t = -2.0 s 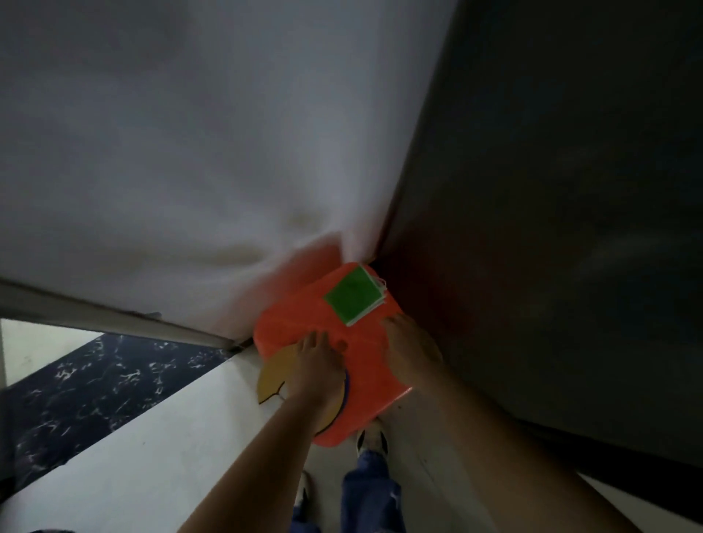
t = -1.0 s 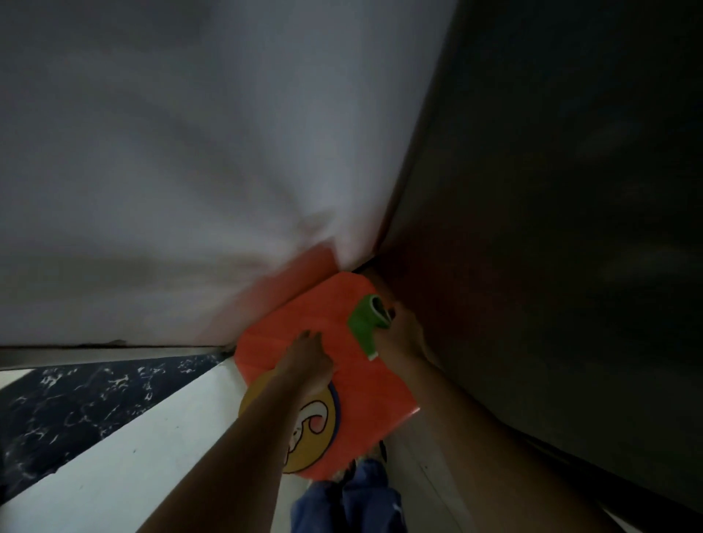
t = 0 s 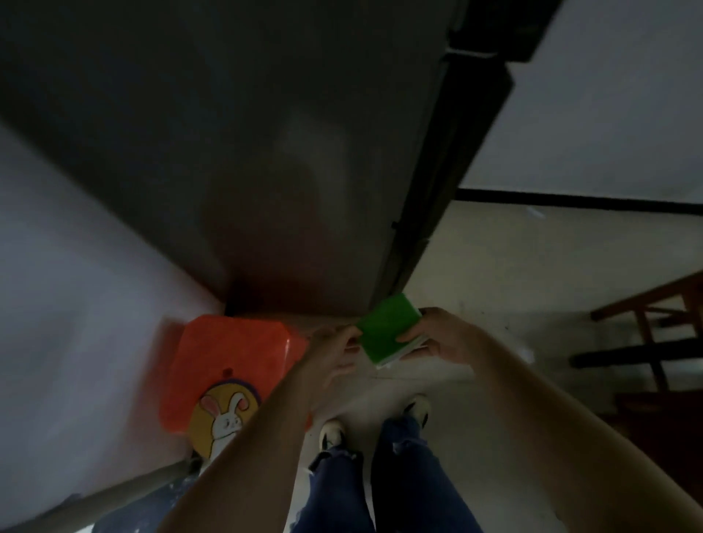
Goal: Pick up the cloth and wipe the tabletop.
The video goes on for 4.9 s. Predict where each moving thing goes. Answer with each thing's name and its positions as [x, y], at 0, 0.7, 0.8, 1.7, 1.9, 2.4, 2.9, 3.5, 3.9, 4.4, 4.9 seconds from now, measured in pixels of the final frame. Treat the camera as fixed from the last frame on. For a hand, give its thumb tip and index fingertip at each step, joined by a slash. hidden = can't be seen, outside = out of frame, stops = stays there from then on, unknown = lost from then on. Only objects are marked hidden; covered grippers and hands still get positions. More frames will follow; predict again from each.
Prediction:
green folded cloth with white trim: [390, 330] [636, 285] [666, 283] outside outside outside outside outside outside outside outside
left hand: [357, 332]/[363, 331] [593, 282]/[607, 276] [621, 274]/[640, 266] outside outside outside outside outside outside outside outside
right hand: [396, 341]/[393, 331] [631, 304]/[624, 292] [657, 308]/[657, 287] outside outside outside outside outside outside outside outside

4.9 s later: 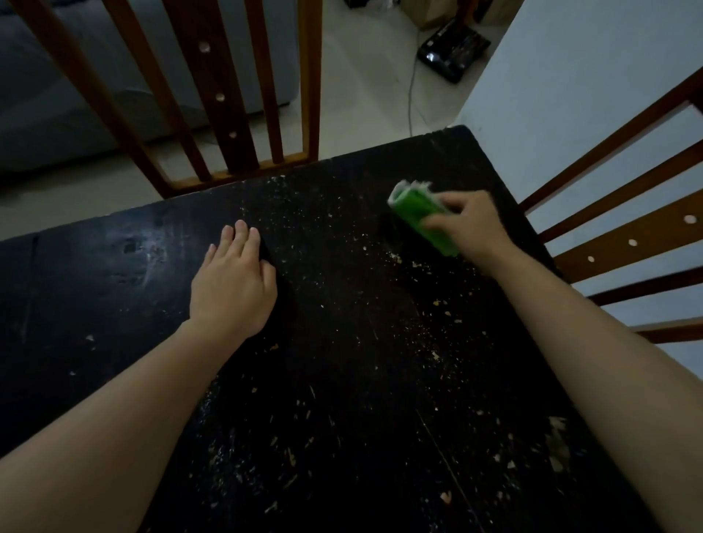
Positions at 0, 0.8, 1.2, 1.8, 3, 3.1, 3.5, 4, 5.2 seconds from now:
green folded cloth with white trim: [423, 217] [350, 249] [389, 221] [313, 183] [264, 187] [250, 212] [239, 323] [291, 192] [210, 231]
left hand: [265, 255]/[249, 221] [267, 259]/[251, 220] [181, 290]/[138, 255] [174, 295]/[135, 260] [174, 294]/[133, 258] [174, 294]/[134, 259] [143, 331]/[109, 292] [19, 390]/outside [11, 393]/outside
right hand: [420, 217]/[417, 197] [365, 260]/[346, 235] [388, 226]/[384, 196] [330, 195]/[313, 172] [276, 190]/[259, 169] [264, 215]/[242, 198] [254, 319]/[225, 305] [292, 196]/[295, 167] [216, 232]/[206, 202]

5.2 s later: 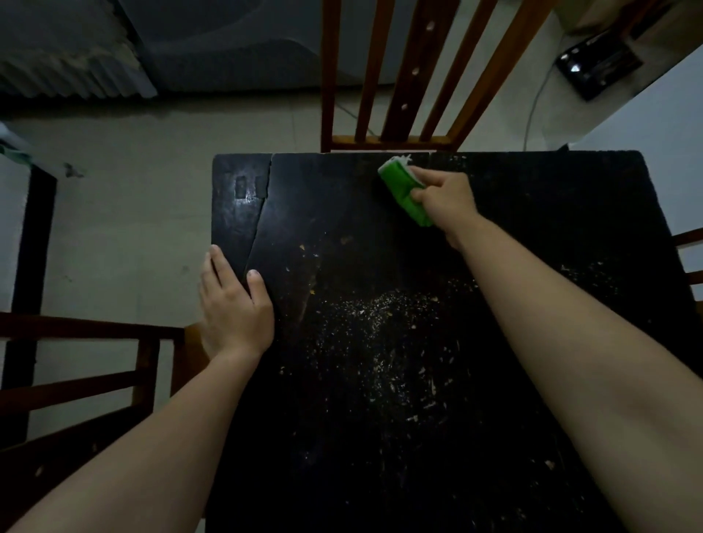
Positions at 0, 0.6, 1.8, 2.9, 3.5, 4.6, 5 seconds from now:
green folded cloth with white trim: [405, 189] [289, 203] [246, 176] [398, 256] [357, 278] [310, 338] [344, 365]
left hand: [251, 269]/[210, 244] [249, 268]/[208, 243] [220, 274]/[209, 242] [288, 278]/[221, 258] [292, 278]/[224, 256] [291, 286]/[224, 254] [289, 288]/[226, 258]
right hand: [413, 191]/[409, 163] [311, 209]/[287, 190] [264, 183]/[249, 161] [405, 263]/[398, 233] [383, 290]/[349, 264] [342, 339]/[299, 319] [366, 377]/[340, 346]

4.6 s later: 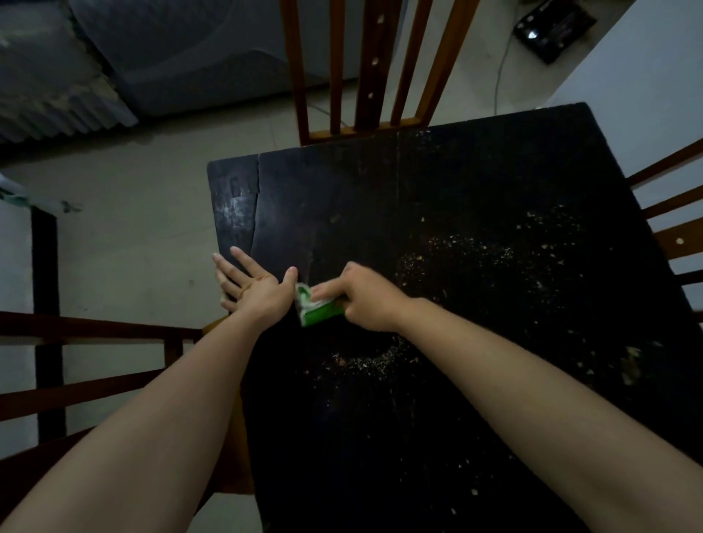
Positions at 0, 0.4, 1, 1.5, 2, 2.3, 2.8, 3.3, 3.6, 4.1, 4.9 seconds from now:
green folded cloth with white trim: [319, 307] [350, 321] [570, 190] [636, 185] [583, 218] [623, 191] [548, 209] [562, 237] [554, 202] [497, 266] [509, 219]
left hand: [295, 266]/[232, 246] [293, 267]/[235, 249] [383, 221]/[367, 194] [381, 223]/[366, 196] [382, 223]/[366, 197] [383, 223]/[367, 197] [383, 222]/[367, 196] [384, 223]/[368, 197] [383, 223]/[368, 196] [377, 228]/[367, 196] [369, 276]/[355, 239]
right hand: [346, 304]/[306, 292] [371, 328]/[345, 306] [576, 189]/[578, 172] [637, 203]/[642, 179] [602, 224]/[584, 203] [632, 200]/[636, 177] [563, 223]/[544, 199] [572, 241]/[559, 214] [569, 214]/[555, 188] [516, 284]/[489, 261] [527, 229]/[516, 207]

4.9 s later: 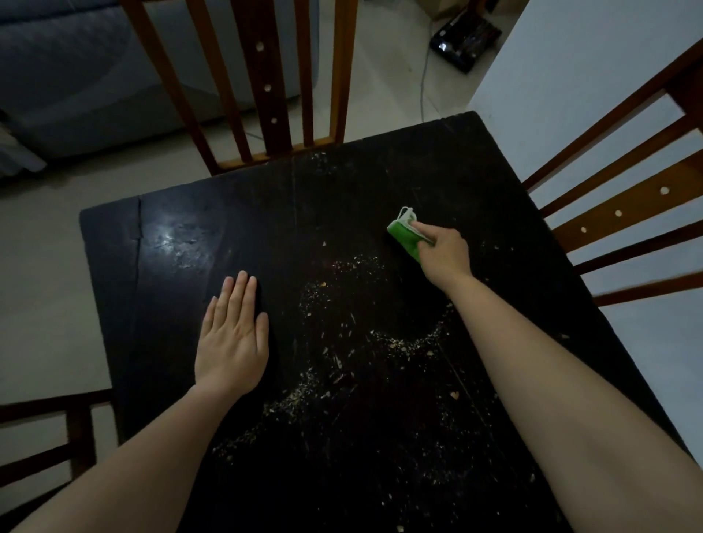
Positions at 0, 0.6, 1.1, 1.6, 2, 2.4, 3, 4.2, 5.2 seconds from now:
green folded cloth with white trim: [408, 233] [351, 332] [376, 235] [311, 275] [316, 372] [453, 273] [558, 255] [557, 259] [438, 309]
left hand: [261, 314]/[247, 276] [262, 313]/[247, 276] [261, 312]/[246, 276] [261, 312]/[246, 275] [261, 309]/[250, 273] [351, 277]/[337, 245] [363, 271]/[351, 240] [361, 271]/[350, 241] [362, 278]/[349, 241]
right hand: [424, 242]/[412, 221] [375, 335]/[343, 325] [389, 242]/[380, 218] [333, 279]/[304, 264] [336, 369]/[306, 358] [461, 279]/[455, 252] [564, 262]/[572, 242] [567, 263]/[571, 239] [456, 320]/[431, 300]

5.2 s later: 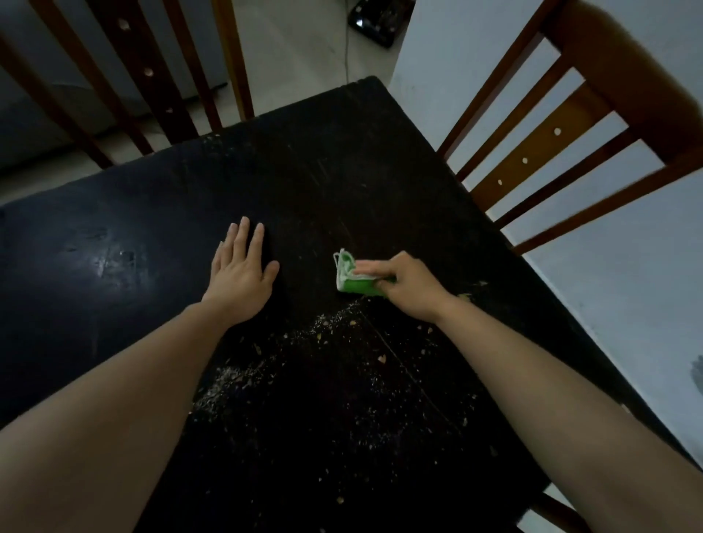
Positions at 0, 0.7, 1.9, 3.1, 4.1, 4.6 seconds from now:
green folded cloth with white trim: [358, 277] [523, 279] [483, 264] [404, 332] [400, 364] [594, 379]
left hand: [275, 259]/[257, 222] [322, 272]/[261, 239] [325, 273]/[265, 239] [317, 288]/[267, 249] stops
right hand: [378, 285]/[350, 270] [533, 287]/[535, 261] [495, 272]/[500, 248] [417, 338]/[404, 312] [415, 381]/[401, 344] [594, 386]/[605, 367]

